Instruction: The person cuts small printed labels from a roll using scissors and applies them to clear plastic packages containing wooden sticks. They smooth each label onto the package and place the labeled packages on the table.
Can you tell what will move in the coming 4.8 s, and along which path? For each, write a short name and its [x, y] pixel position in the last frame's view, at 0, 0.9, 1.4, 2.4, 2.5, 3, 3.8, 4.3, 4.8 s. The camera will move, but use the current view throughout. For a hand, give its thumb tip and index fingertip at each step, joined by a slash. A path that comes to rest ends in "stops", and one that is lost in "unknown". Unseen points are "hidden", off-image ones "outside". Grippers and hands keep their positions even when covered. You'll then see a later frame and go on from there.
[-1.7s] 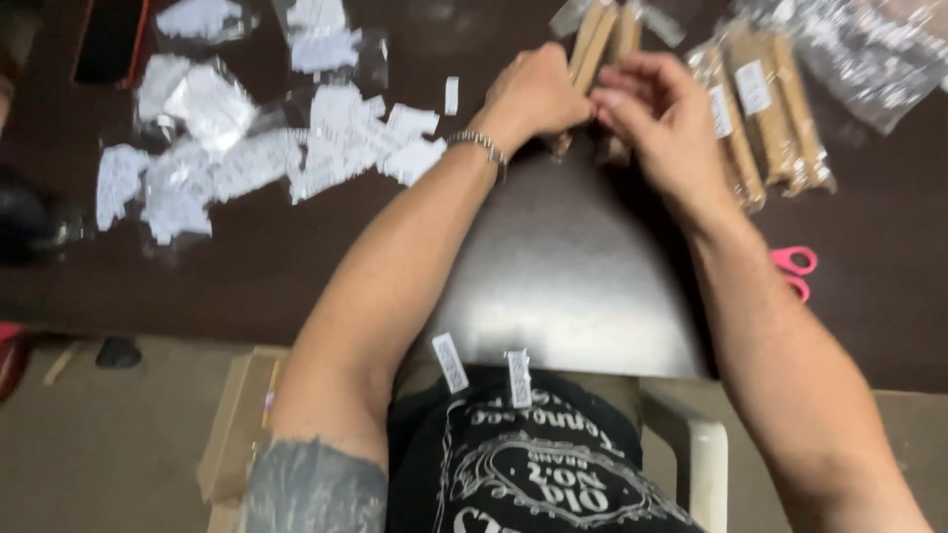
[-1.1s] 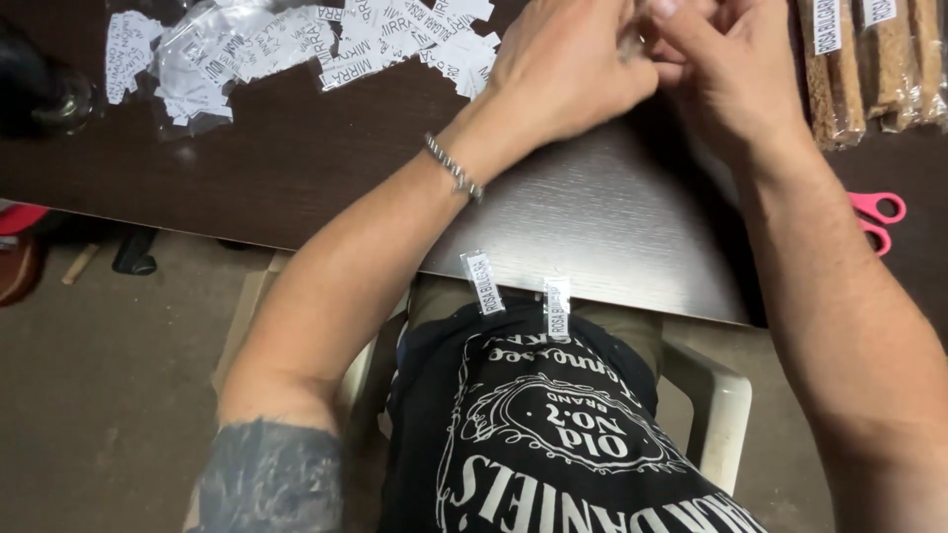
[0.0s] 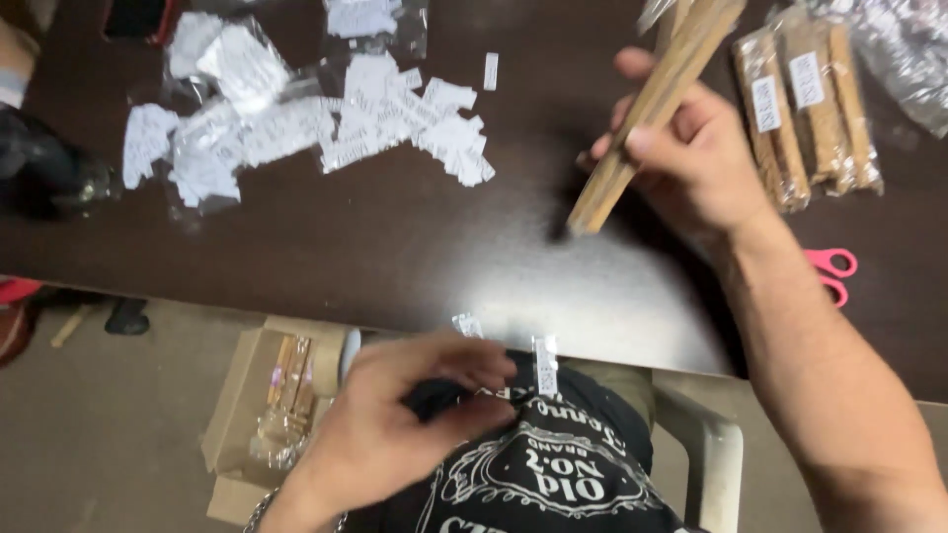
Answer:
clear packet of wooden sticks: [656, 107] [646, 154] [636, 159] [622, 152] [613, 156] [622, 160] [616, 165] [640, 161] [651, 167]
left hand: [509, 415]/[510, 367] [618, 27]/[630, 25] [631, 125]/[636, 116] [615, 132]/[572, 115] [607, 121]/[577, 105] [590, 120]/[575, 117] [610, 141]/[595, 136] [631, 129]/[620, 127] [642, 144]/[616, 141]
right hand: [629, 144]/[623, 61] [616, 157]/[586, 150] [612, 148]/[586, 138] [623, 128]/[589, 97] [617, 142]/[588, 113] [619, 142]/[583, 124] [597, 148]/[586, 118] [646, 123]/[604, 116] [664, 123]/[628, 94]

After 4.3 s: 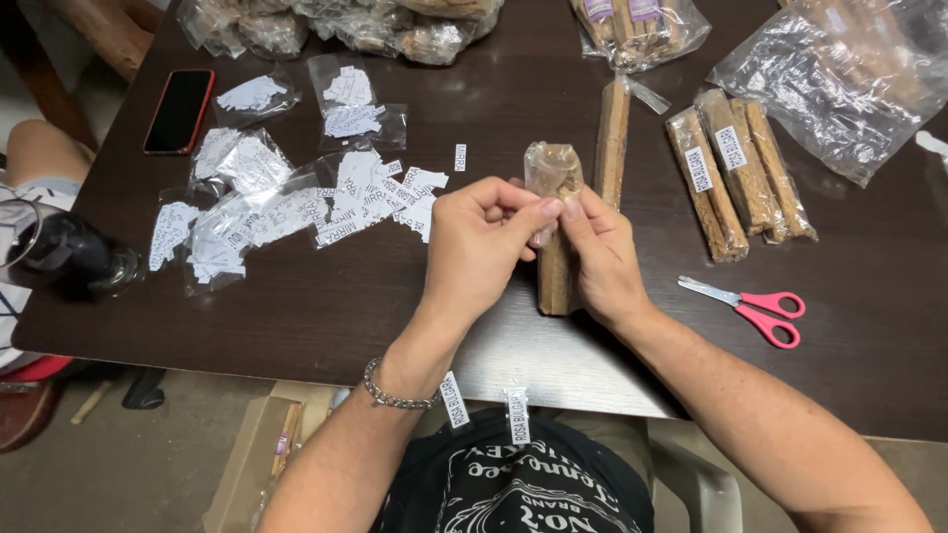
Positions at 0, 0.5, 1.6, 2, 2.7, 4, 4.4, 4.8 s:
clear packet of wooden sticks: [554, 231] [557, 234] [534, 265] [518, 274] [487, 282] [480, 272] [492, 271] [491, 271]
white Rosa Bulgara label: [453, 400] [453, 400] [453, 400] [453, 400] [453, 400] [491, 397] [505, 276] [503, 276]
left hand: [555, 203]/[549, 202] [568, 215]/[547, 213] [563, 252]/[533, 239] [547, 252]/[524, 236] [521, 278]/[512, 249] [477, 400]/[480, 422] [489, 272]/[481, 296] [489, 269]/[473, 299]
right hand: [570, 198]/[538, 193] [579, 198]/[550, 176] [571, 187]/[552, 178] [561, 200]/[549, 167] [534, 266]/[527, 244] [529, 257]/[526, 243] [531, 267]/[522, 243] [529, 268]/[520, 244]

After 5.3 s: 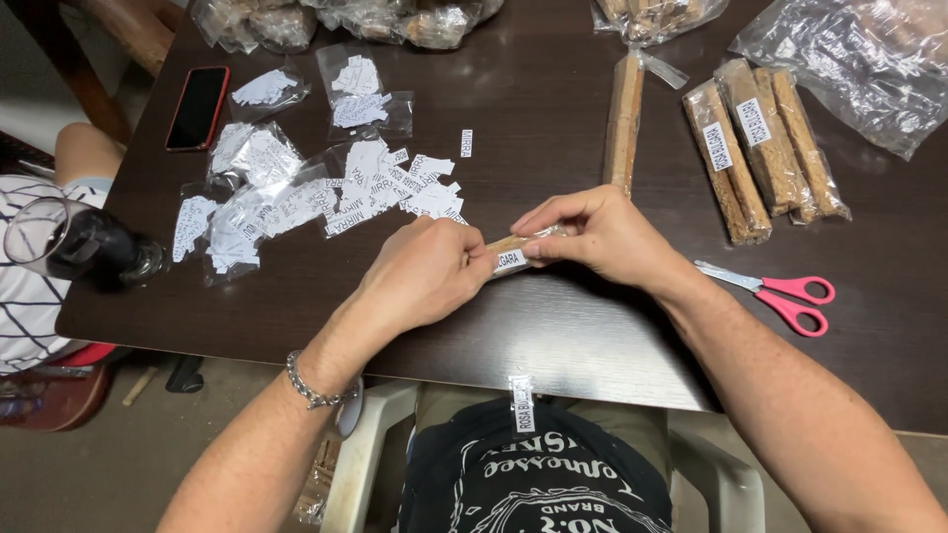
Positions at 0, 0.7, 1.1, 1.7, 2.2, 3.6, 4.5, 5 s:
clear packet of wooden sticks: [489, 259] [482, 254] [487, 263] [484, 269] [486, 265] [491, 275] stops
left hand: [480, 255]/[469, 287] [499, 278]/[469, 219] [510, 259]/[497, 269] [486, 284]/[495, 266] [494, 284]/[502, 257] [502, 264]/[505, 263] [492, 292]/[503, 261] [488, 287]/[498, 261]

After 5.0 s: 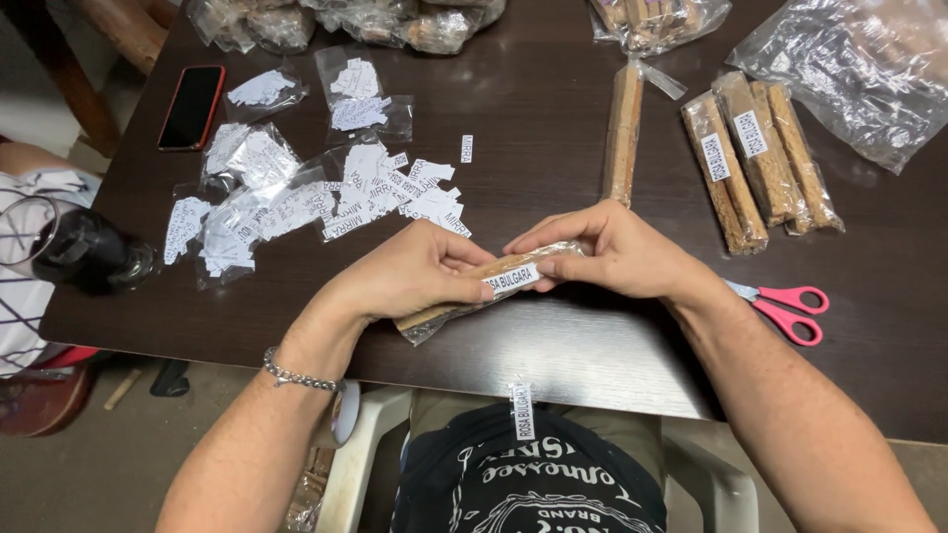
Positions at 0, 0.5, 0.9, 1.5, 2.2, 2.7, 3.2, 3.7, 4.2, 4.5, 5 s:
clear packet of wooden sticks: [490, 287] [489, 289] [486, 292] [487, 206] [626, 179] [696, 173] stops
clear packet of wooden sticks: [622, 136] [622, 136] [622, 136] [622, 136] [622, 136] [617, 121] [559, 141] [536, 184] [535, 174] [537, 183] [544, 184]
white Rosa Bulgara label: [510, 278] [503, 287] [501, 289] [557, 226] [622, 154] [686, 153] [682, 146] stops
left hand: [487, 295]/[497, 269] [476, 304]/[491, 270] [474, 304]/[497, 267] [498, 236]/[496, 214] [566, 261]/[572, 197] [651, 195]/[620, 75] [550, 170]/[535, 124] [548, 236]/[514, 180] [504, 64]/[501, 69] [529, 99]/[508, 111] [433, 98]/[513, 37]
right hand: [544, 268]/[514, 249] [538, 277]/[511, 254] [540, 277]/[508, 257] [624, 170]/[539, 185] [609, 202]/[596, 173] [714, 178]/[737, 123] [620, 179]/[627, 137] [549, 200]/[537, 172] [543, 210]/[531, 171] stops

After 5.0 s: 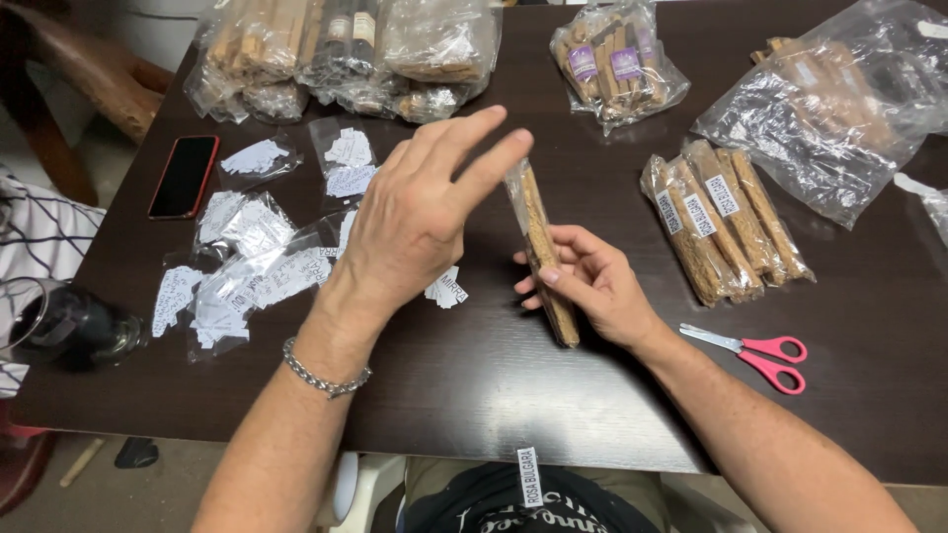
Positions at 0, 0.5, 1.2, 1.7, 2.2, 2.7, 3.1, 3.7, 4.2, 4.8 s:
clear packet of wooden sticks: [545, 255] [540, 260] [530, 267] [536, 253] [543, 255] [540, 269] [529, 301] [522, 290] [512, 306] [519, 319]
white Rosa Bulgara label: [529, 477] [529, 477] [529, 477] [529, 477] [529, 477] [529, 477] [529, 477] [529, 477] [529, 479] [511, 383]
left hand: [440, 182]/[518, 133] [531, 232]/[531, 226] [540, 256]/[535, 245] [544, 246]/[535, 254] [544, 247]/[530, 245] [543, 271]/[539, 265] [540, 294]/[528, 266] [505, 368]/[494, 357] [524, 493]/[524, 518] [496, 391]/[500, 423]
right hand: [544, 272]/[533, 237] [536, 275]/[525, 233] [535, 278]/[525, 231] [539, 279]/[540, 227] [544, 275]/[553, 226] [543, 273]/[549, 231] [527, 305]/[533, 269] [540, 284]/[551, 260] [539, 292]/[543, 271] [542, 307]/[543, 282]

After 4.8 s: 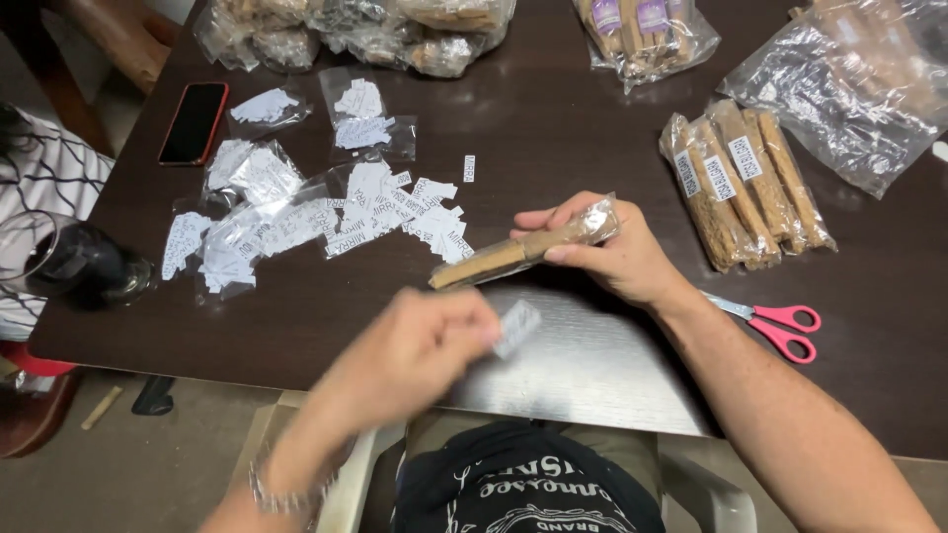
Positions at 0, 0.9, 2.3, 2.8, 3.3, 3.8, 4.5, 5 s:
white Rosa Bulgara label: [514, 329] [522, 258] [526, 261] [523, 265] [519, 267] [513, 272] [525, 257] [537, 240]
left hand: [499, 334]/[502, 366] [507, 250]/[497, 275] [521, 254]/[512, 280] [518, 260]/[500, 284] [516, 257]/[492, 282] [523, 254]/[486, 284] [536, 248]/[534, 242] [530, 243]/[537, 240]
right hand: [550, 256]/[552, 231] [541, 267]/[545, 237] [538, 268]/[541, 242] [533, 273]/[537, 242] [533, 272]/[537, 245] [533, 275]/[535, 248] [539, 264]/[544, 238] [539, 250]/[546, 227]

